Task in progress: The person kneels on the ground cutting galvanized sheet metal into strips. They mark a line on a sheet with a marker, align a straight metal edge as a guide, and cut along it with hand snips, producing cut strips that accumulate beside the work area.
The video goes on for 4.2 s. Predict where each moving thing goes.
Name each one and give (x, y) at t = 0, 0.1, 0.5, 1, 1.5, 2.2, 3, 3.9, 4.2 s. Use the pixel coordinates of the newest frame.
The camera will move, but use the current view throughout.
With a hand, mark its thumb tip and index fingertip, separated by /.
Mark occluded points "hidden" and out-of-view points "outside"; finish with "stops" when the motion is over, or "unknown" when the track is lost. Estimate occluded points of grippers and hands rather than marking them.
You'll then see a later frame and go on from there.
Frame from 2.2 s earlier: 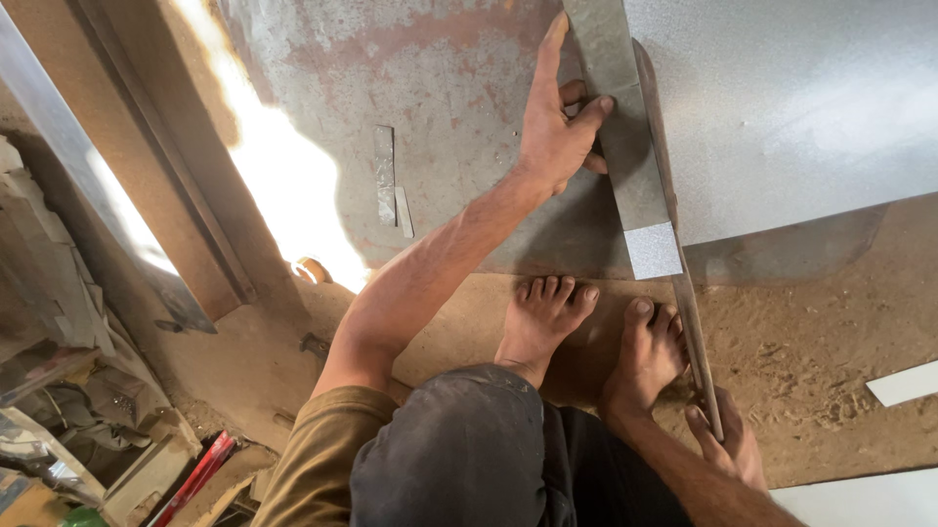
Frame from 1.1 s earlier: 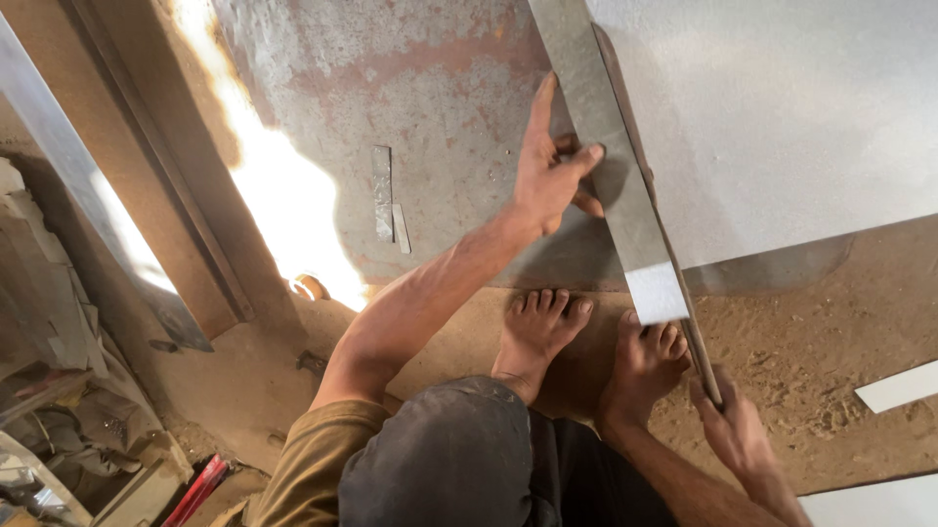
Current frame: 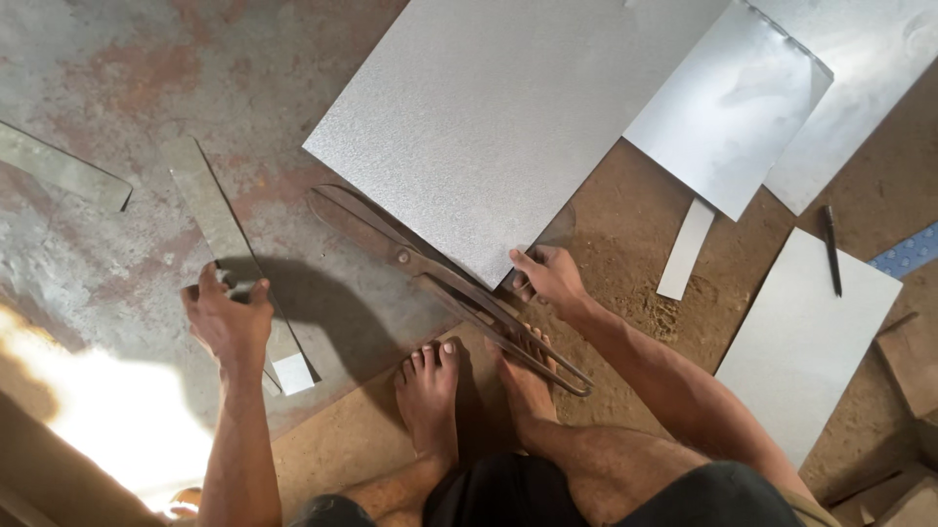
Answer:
large rusty hand snips: (428, 272) (428, 272) (428, 272) (428, 272) (428, 272) (428, 272) (500, 318) (512, 291) (513, 295)
long olive-grey metal guide strip: (234, 252) (236, 247) (221, 263) (343, 281) (340, 264) (354, 270) (360, 215) (396, 199) (395, 200)
long galvanized sheet: (498, 110) (499, 111) (466, 139) (456, 154) (462, 160) (467, 191) (480, 152) (499, 155) (495, 158)
narrow silver metal strip: (293, 373) (292, 374) (238, 254) (242, 281) stops
left hand: (265, 287)/(209, 267) (259, 288)/(212, 269) (229, 291)/(234, 290) (368, 321)/(317, 296) (369, 305)/(324, 281) (386, 315)/(329, 287) (387, 256)/(329, 213) (391, 211)/(329, 177) (391, 213)/(329, 177)
right hand: (514, 253)/(516, 269) (512, 249)/(515, 265) (451, 312)/(454, 329) (440, 371)/(402, 313) (445, 344)/(418, 324) (450, 341)/(427, 326) (551, 376)/(570, 360) (497, 343)/(524, 331) (518, 364)/(506, 336)

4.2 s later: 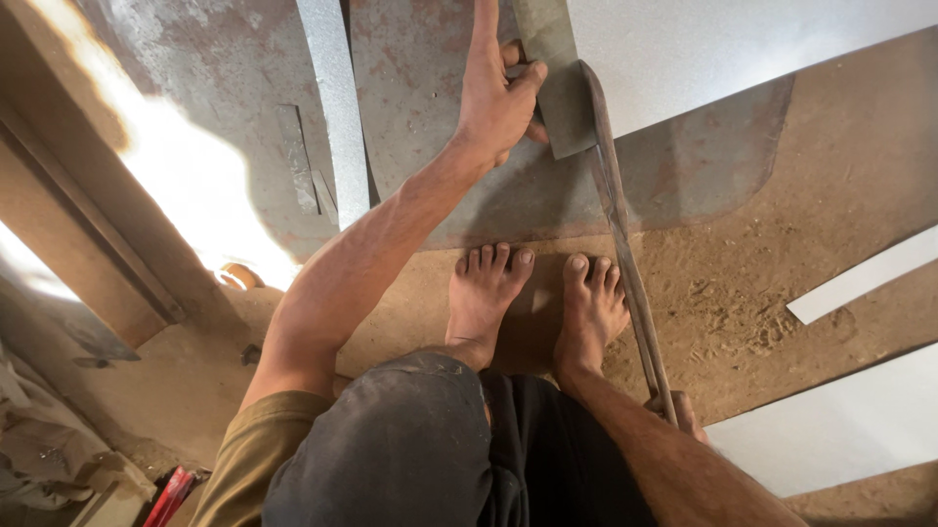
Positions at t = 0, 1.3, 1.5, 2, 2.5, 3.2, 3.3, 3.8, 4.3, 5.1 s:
large rusty hand snips: (617, 224) (600, 215) (596, 215) (593, 195) (589, 192) (584, 170) (584, 163) (560, 158) (559, 177) (559, 177)
long olive-grey metal guide strip: (551, 51) (529, 59) (529, 57) (517, 72) (514, 59) (514, 73) (518, 84) (456, 94) (337, 82) (337, 75)
long galvanized sheet: (718, 47) (699, 54) (692, 56) (697, 50) (675, 59) (684, 60) (685, 59) (734, 29) outside outside
narrow silver metal strip: hidden hidden hidden (580, 230) (574, 220) (588, 245) (590, 257) (495, 246) (363, 206) (364, 204)
left hand: (538, 68)/outside (531, 122)/(484, 38) (532, 118)/(485, 36) (527, 138)/(479, 55) (512, 87)/(456, 6) (523, 122)/(467, 48) (524, 130)/(468, 56) (456, 131)/(404, 45) (368, 147)/(311, 94) (360, 134)/(323, 91)
right hand: (583, 295)/(587, 264) (634, 379)/(638, 365) (628, 372)/(642, 379) (632, 364)/(641, 327) (631, 356)/(642, 359) (629, 321)/(637, 326) (631, 318)/(638, 312) (610, 325)/(631, 330) (757, 171)/(777, 164) (678, 5)/(656, 10)

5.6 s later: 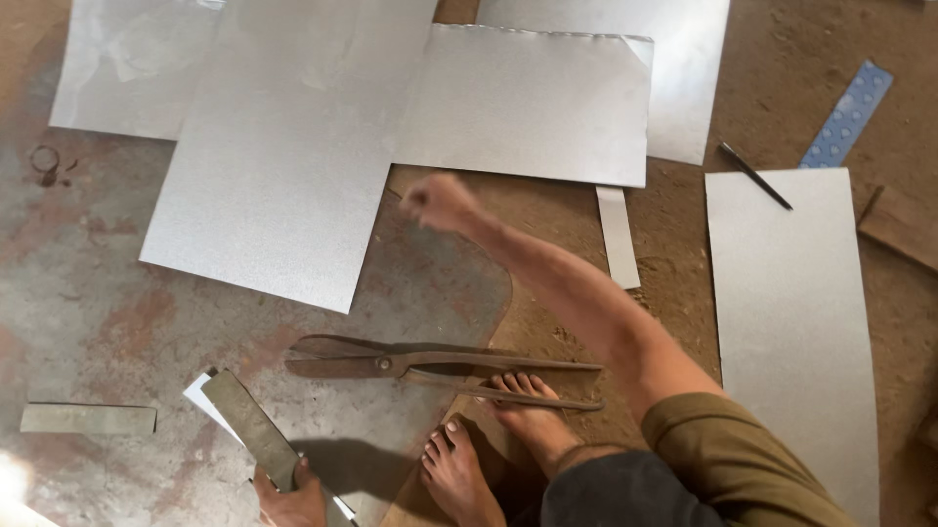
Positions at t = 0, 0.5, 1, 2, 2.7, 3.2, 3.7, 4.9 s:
long olive-grey metal guide strip: (264, 439) (266, 441) (259, 442) (261, 444) (262, 443) (247, 425) (261, 446) (266, 445)
galvanized sheet with crimped edge: (520, 105) (523, 103) (446, 170) (435, 183) stops
wide shiny galvanized sheet: (677, 59) (677, 59) (677, 59) (610, 49) (616, 46) (587, 64) (576, 80) (641, 53)
left hand: (306, 463)/(264, 461) (307, 461)/(262, 461) (299, 448)/(266, 448) (301, 454)/(254, 453) (301, 452)/(258, 453) (304, 431)/(261, 429) (299, 457)/(255, 456) (301, 460)/(258, 459)
right hand: (411, 197)/(410, 201) (637, 143)/(658, 139) (487, 234)/(487, 234) (659, 146)/(705, 126) (717, 143)/(707, 142) (673, 162)/(674, 157) (663, 154)/(668, 154) (751, 10)/outside

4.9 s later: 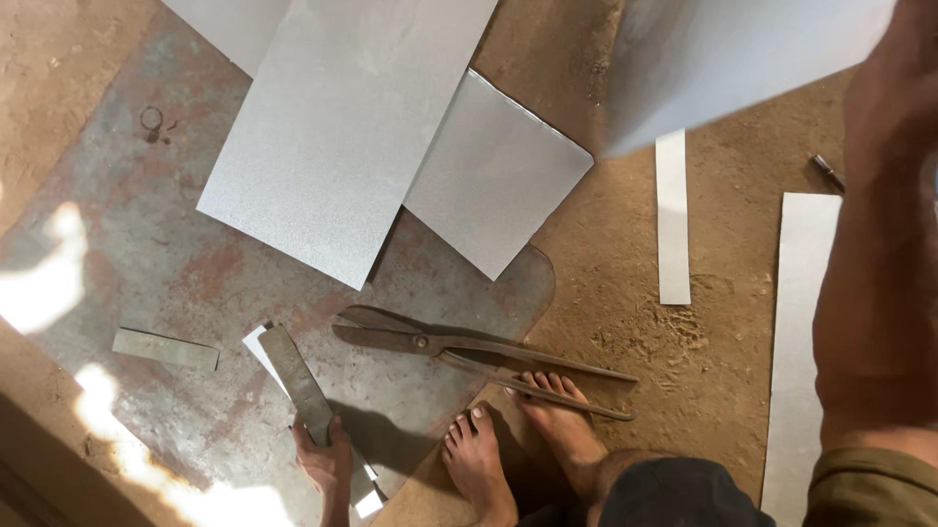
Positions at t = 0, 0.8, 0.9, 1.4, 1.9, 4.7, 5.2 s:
wide shiny galvanized sheet: (733, 59) (493, 120) (492, 121) (500, 114) (572, 139) hidden hidden
pale rectangular metal sheet: (799, 337) (799, 337) (799, 337) (799, 337) (799, 337) outside outside
right hand: (872, 19)/(880, 7) (458, 305)/(454, 273) (514, 237)/(520, 215) (685, 146)/(715, 148) (541, 365)/(534, 340) outside outside

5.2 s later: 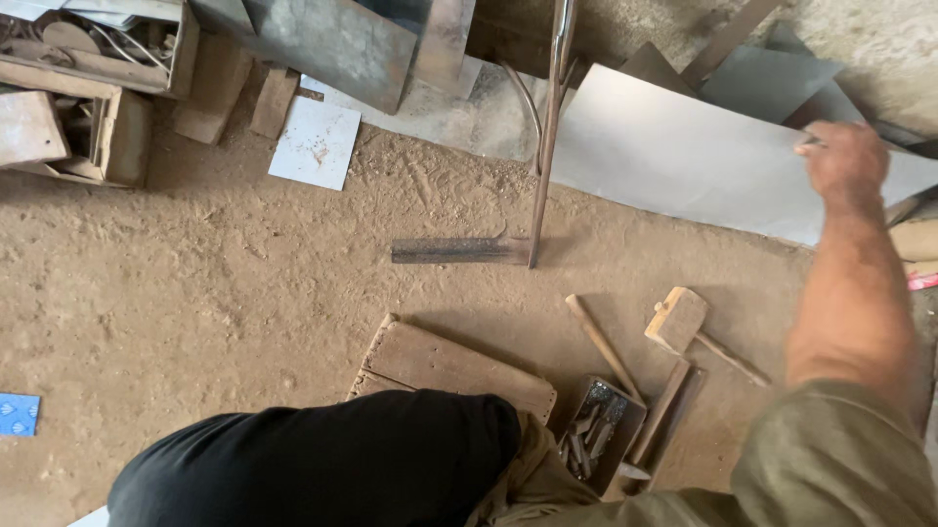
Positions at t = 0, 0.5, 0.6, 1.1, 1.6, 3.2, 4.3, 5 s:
pale rectangular metal sheet: (718, 158) (688, 163) (688, 163) hidden hidden hidden hidden hidden
right hand: (798, 146)/(811, 139) (643, 99)/(662, 81) (519, 172)/(525, 152) (282, 416)/(251, 418) (264, 448)/(215, 478) outside unknown

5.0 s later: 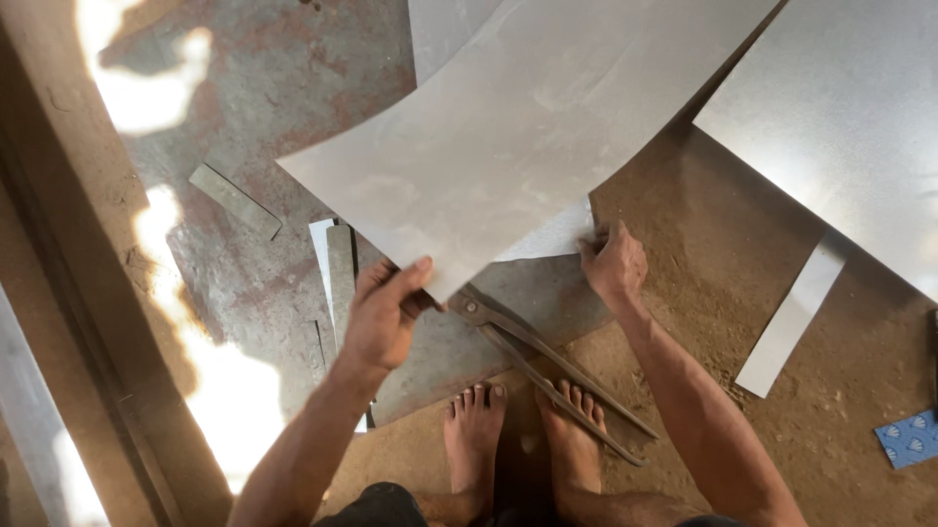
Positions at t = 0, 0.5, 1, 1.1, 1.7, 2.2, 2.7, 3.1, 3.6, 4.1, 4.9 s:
large rusty hand snips: (501, 331) (501, 331) (501, 331) (501, 331) (501, 331) (501, 331) (501, 331) (501, 331) (501, 331) (492, 378) (509, 369)
long olive-grey metal guide strip: (344, 293) (344, 293) (344, 293) (344, 293) (344, 293) (312, 312) (390, 304) (383, 300) (385, 297) (386, 293) (438, 244)
long galvanized sheet: (520, 124) (496, 84) (552, 131) (548, 141) (543, 203) (551, 207) (546, 208) (541, 222) (539, 229) (550, 220) (558, 220)
galvanized sheet with crimped edge: (554, 234) (543, 191) (746, 120) (746, 120) hidden hidden hidden hidden hidden hidden hidden
left hand: (425, 264)/(428, 279) (427, 142)/(421, 174) (453, 315)/(455, 315) (465, 330)/(467, 334) (399, 322)/(382, 324) (349, 333)/(341, 327) (436, 325)/(399, 294) (439, 332)/(399, 299) (450, 338)/(411, 306) (448, 339)/(408, 301) (456, 252)/(413, 217)
right hand: (578, 246)/(599, 239) (622, 196)/(640, 178) (624, 255)/(609, 259) (597, 231)/(581, 238) (598, 271)/(598, 278) (609, 300)/(610, 310) (495, 403)/(467, 345) (495, 383)/(470, 356) (497, 388)/(475, 361) (566, 377)/(571, 349) (547, 403)/(563, 407)

